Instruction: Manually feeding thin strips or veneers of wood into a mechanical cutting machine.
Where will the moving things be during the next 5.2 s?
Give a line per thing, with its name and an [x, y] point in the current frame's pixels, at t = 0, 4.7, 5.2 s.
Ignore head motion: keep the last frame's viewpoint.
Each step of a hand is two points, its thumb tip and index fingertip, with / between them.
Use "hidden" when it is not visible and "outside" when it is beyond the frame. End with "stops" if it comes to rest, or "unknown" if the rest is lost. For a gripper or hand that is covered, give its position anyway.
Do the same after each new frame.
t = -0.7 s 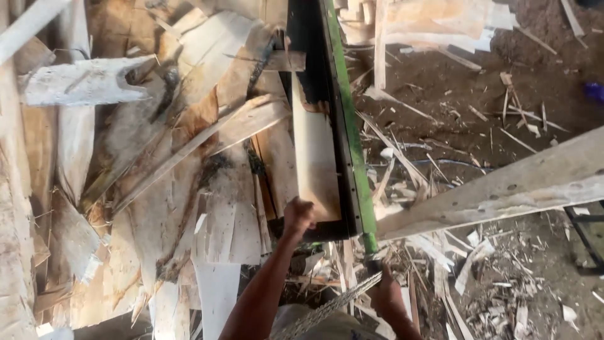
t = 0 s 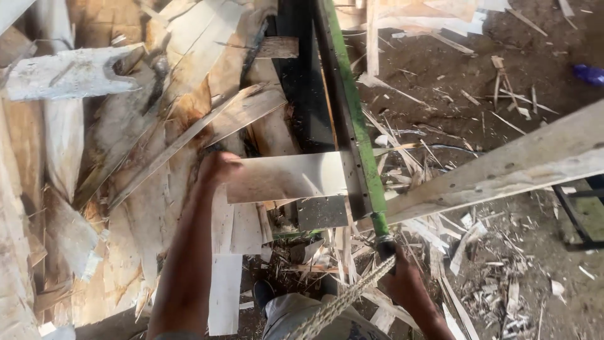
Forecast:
green cutter blade lever: [357, 127] [343, 87] [343, 87]
long dark-stained veneer strip: [123, 132] [109, 117] [149, 114]
left hand: [235, 181]/[237, 173] [78, 190]/[92, 186] [192, 209]/[218, 202]

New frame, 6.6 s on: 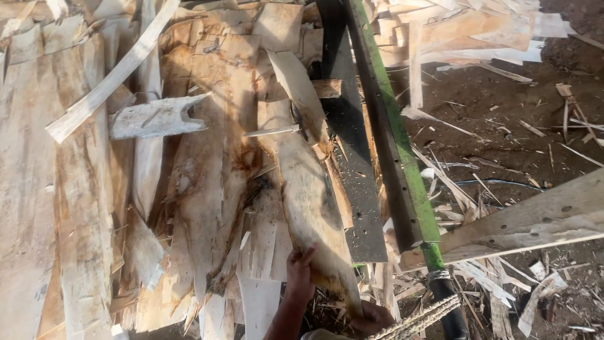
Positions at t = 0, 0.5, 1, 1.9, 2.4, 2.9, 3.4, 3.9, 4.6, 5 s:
green cutter blade lever: [396, 132] [396, 132] [396, 132] [384, 152] [390, 153] [391, 145] [391, 145] [388, 147] [396, 145] [400, 146]
long dark-stained veneer strip: [310, 198] [281, 186] [350, 186] [354, 160] [326, 198] [307, 218] [297, 224] [245, 278] [334, 215] [305, 208]
left hand: [313, 249]/[316, 246] [311, 263]/[316, 269] [353, 227]/[349, 232] [361, 212]/[358, 212] [309, 262]/[313, 252] [294, 256]/[277, 236] [285, 230]/[287, 230] [214, 322]/[218, 317] [321, 244]/[325, 247] [283, 247]/[285, 252]
right hand: [352, 325]/[352, 319] [357, 321]/[356, 314] [382, 303]/[377, 295] [423, 307]/[422, 309] [422, 331]/[439, 302] [427, 320]/[440, 293] [436, 330]/[438, 296] [439, 334]/[441, 296] [438, 326]/[443, 289] [444, 322]/[446, 288]

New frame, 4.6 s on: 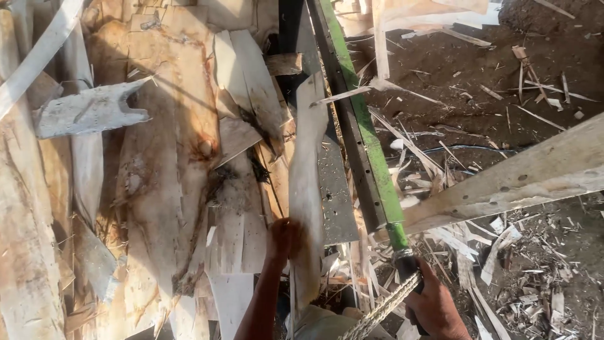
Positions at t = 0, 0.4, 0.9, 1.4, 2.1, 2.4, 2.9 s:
green cutter blade lever: [363, 118] [367, 119] [371, 119] [362, 119] [345, 120] [355, 121] [365, 124]
long dark-stained veneer strip: [307, 194] [276, 190] [276, 197] [325, 179] [323, 160] [328, 167] [248, 172]
left hand: [295, 224]/[299, 226] [256, 231]/[258, 236] [261, 240]/[256, 230] [314, 199]/[313, 208] [308, 187]/[306, 192] [319, 181]/[319, 178] [287, 183]/[277, 176]
right hand: [408, 294]/[413, 257] [414, 290]/[415, 256] [414, 287]/[415, 260] [408, 291]/[407, 257] [379, 280]/[387, 261] [390, 283]/[396, 263] [393, 281]/[403, 266]

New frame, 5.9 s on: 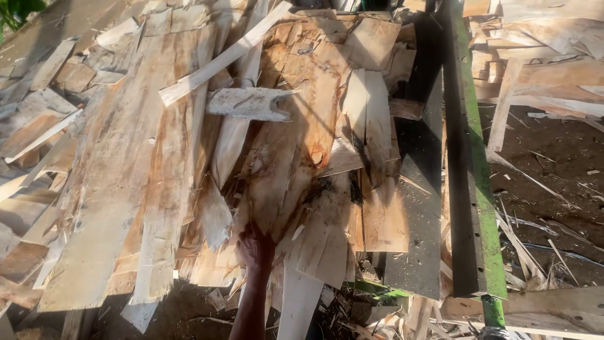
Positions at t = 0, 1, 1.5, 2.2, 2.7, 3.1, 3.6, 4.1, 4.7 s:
green cutter blade lever: [474, 151] [474, 151] [474, 151] [484, 175] [487, 176] [494, 181] [491, 180] [488, 178] [482, 182]
pale tapered split veneer piece: [368, 118] [368, 118] [382, 123] [416, 204] [416, 204] [414, 206] [417, 202] [424, 205] [430, 200]
left hand: [270, 232]/[251, 219] [369, 206]/[366, 208] [375, 176]/[376, 177] [418, 284]/[408, 287] [434, 291]/[432, 300] [419, 264]/[400, 263] [412, 255]/[404, 253] [398, 240]/[401, 234] [407, 237]/[411, 225]

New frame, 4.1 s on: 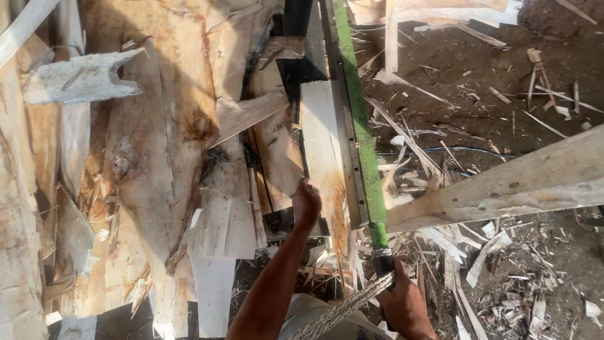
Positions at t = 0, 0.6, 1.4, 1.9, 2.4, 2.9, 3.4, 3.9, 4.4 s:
green cutter blade lever: [359, 113] [362, 120] [358, 116] [357, 112] [358, 115] [353, 119] [350, 125] [355, 126] [354, 119]
pale tapered split veneer piece: [325, 151] [328, 145] [304, 145] [305, 148] [315, 150] [321, 152] [317, 149] [328, 134] [271, 108]
left hand: [309, 191]/[311, 184] [316, 185]/[318, 173] [312, 185]/[298, 177] [316, 193]/[293, 174] [302, 179]/[297, 159] [316, 177]/[313, 155] [313, 177]/[311, 155] [327, 171]/[320, 148] [296, 150]/[293, 146]
right hand: [382, 289]/[389, 261] [384, 288]/[389, 263] [382, 285]/[384, 261] [377, 281]/[379, 258] [382, 286]/[389, 256] [377, 286]/[382, 256] [364, 281]/[377, 264] [369, 275]/[377, 265] [367, 274]/[379, 257]

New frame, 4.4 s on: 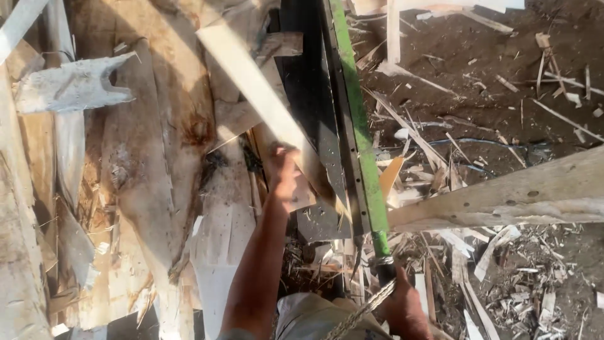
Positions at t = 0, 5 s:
green cutter blade lever: [358, 113] [366, 82]
left hand: [295, 151]/[291, 146] [197, 220]/[175, 205]
right hand: [376, 284]/[388, 265] [375, 292]/[375, 279]

